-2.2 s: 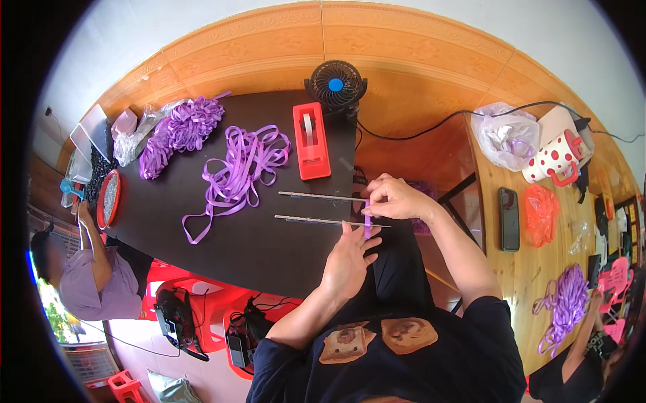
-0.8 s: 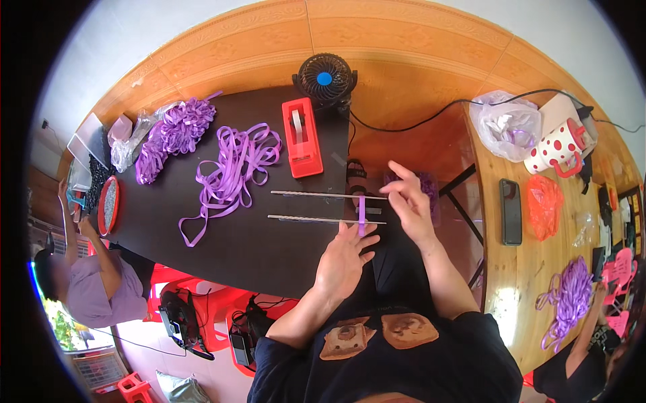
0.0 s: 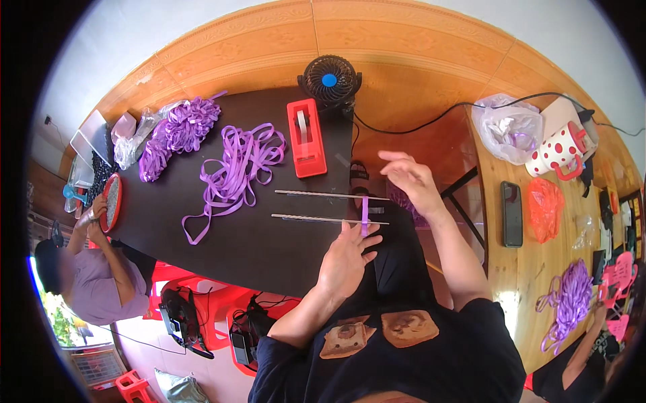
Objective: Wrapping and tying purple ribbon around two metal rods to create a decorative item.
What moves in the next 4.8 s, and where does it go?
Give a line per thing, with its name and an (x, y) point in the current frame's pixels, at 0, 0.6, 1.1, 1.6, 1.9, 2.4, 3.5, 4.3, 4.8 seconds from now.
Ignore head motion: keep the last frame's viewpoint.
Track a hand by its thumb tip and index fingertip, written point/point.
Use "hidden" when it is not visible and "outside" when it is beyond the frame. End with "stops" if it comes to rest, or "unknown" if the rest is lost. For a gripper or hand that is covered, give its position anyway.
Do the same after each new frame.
right hand: (389, 179)/(383, 176) (381, 211)/(386, 189) (368, 214)/(367, 192) (359, 213)/(357, 191) (358, 214)/(356, 194) (369, 211)/(363, 189) (382, 188)/(358, 188) (373, 193)/(351, 185) (365, 210)/(349, 183)

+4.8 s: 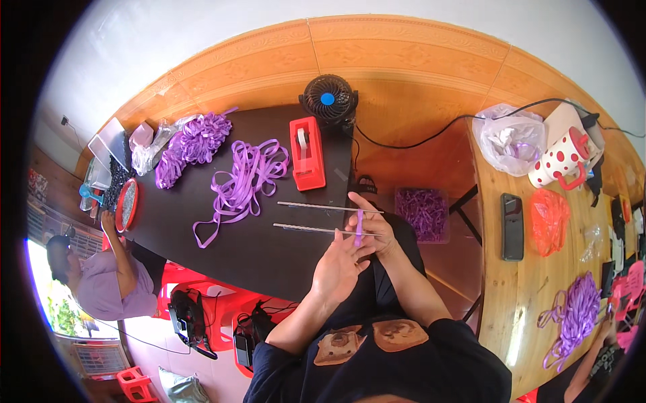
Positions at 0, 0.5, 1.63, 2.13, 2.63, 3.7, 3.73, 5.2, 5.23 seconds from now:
purple ribbon: hidden hidden hidden hidden hidden (361, 282) (363, 277) (366, 224) (366, 225)
right hand: (364, 222)/(350, 196) (364, 213)/(350, 195) (283, 226)/(273, 218) (268, 243)/(266, 239) (273, 184)/(275, 180) (378, 250)/(370, 246) (383, 249)/(375, 245) (357, 206)/(356, 200) (356, 208)/(356, 202)

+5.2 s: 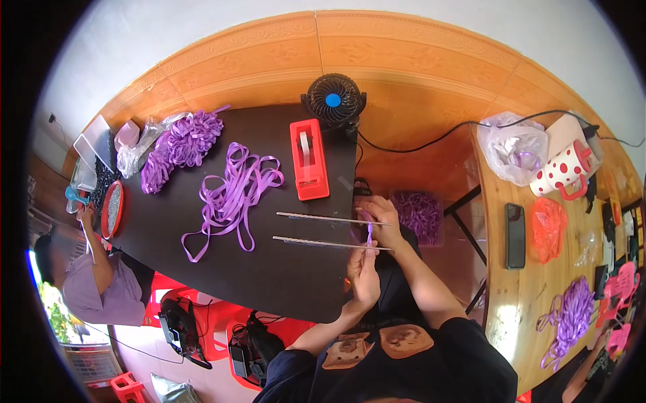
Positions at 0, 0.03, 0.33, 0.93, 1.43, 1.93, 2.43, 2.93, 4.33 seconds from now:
purple ribbon: (369, 234) (369, 234) (370, 253) (364, 269) (362, 269) (362, 269) (362, 267) (365, 275) (371, 208)
left hand: (371, 250)/(375, 245) (371, 252)/(375, 248) (373, 296)/(374, 294) (362, 320)/(369, 315) (361, 306)/(363, 305) (358, 299)/(357, 301) (359, 300)/(359, 299) (361, 309)/(361, 307) (371, 247)/(370, 234)
right hand: (359, 214)/(359, 207) (358, 216)/(358, 210) (349, 253)/(354, 257) (356, 322)/(352, 325) (350, 329)/(356, 334) (348, 332)/(359, 335) (349, 332)/(361, 334) (373, 275)/(366, 266) (369, 188)/(367, 196)

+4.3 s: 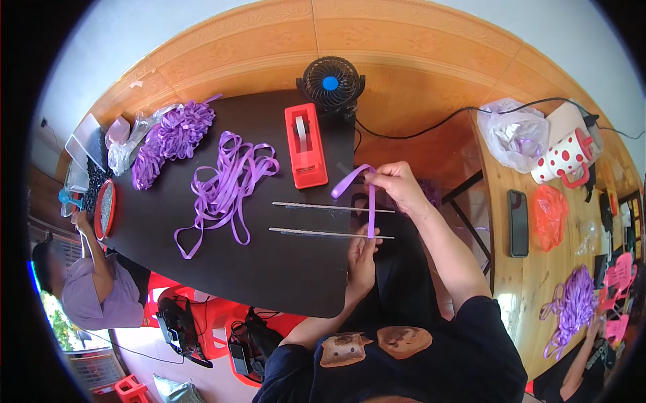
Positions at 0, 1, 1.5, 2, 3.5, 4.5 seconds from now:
purple ribbon: (370, 196) (368, 239) (367, 245) (369, 242) (369, 224) (366, 222)
left hand: (371, 237)/(370, 224) (365, 277)/(374, 278) (362, 288)/(370, 289) (361, 292)/(373, 302) (373, 221)/(376, 212) (352, 226)/(364, 229)
right hand: (368, 175)/(366, 183) (387, 267)/(382, 265) (365, 270)/(364, 274) (372, 293)/(368, 283) (369, 219)/(363, 219) (364, 239)/(360, 244)

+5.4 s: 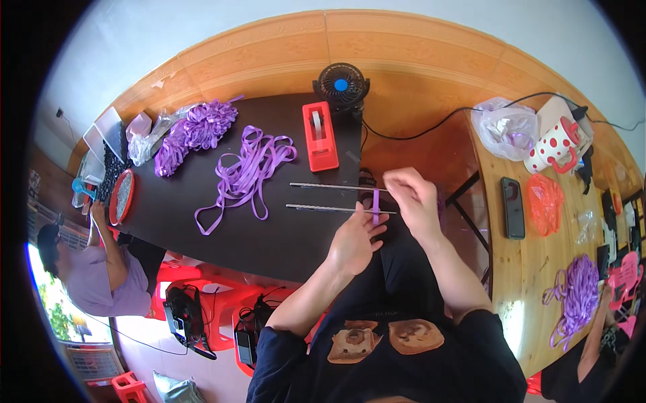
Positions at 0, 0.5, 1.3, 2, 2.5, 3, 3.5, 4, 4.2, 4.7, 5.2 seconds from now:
right hand: (390, 183)/(387, 178) (322, 141)/(324, 149) (328, 162)/(334, 169) (389, 191)/(392, 196) (383, 207)/(382, 206) (381, 207)/(384, 207) (374, 205)/(383, 202) (394, 195)/(391, 204) (390, 201)/(379, 202) (398, 203)/(391, 202) (392, 188)/(367, 182)

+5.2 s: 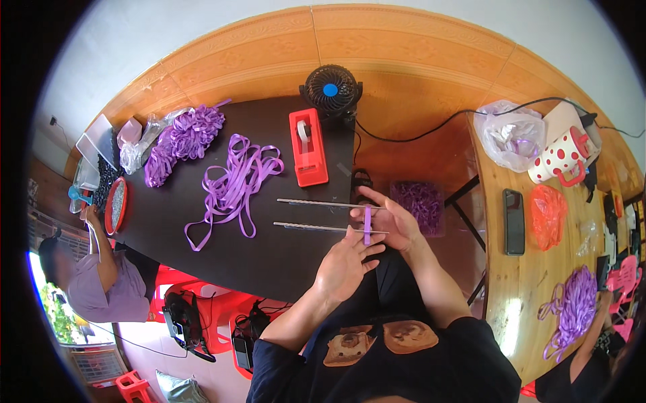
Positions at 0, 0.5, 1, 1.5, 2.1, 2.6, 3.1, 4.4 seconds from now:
right hand: (386, 202)/(361, 193) (391, 201)/(356, 195) (391, 206)/(367, 192) (384, 221)/(377, 197) (392, 215)/(387, 188) (364, 218)/(381, 184) (382, 214)/(374, 196) (368, 219)/(365, 195)

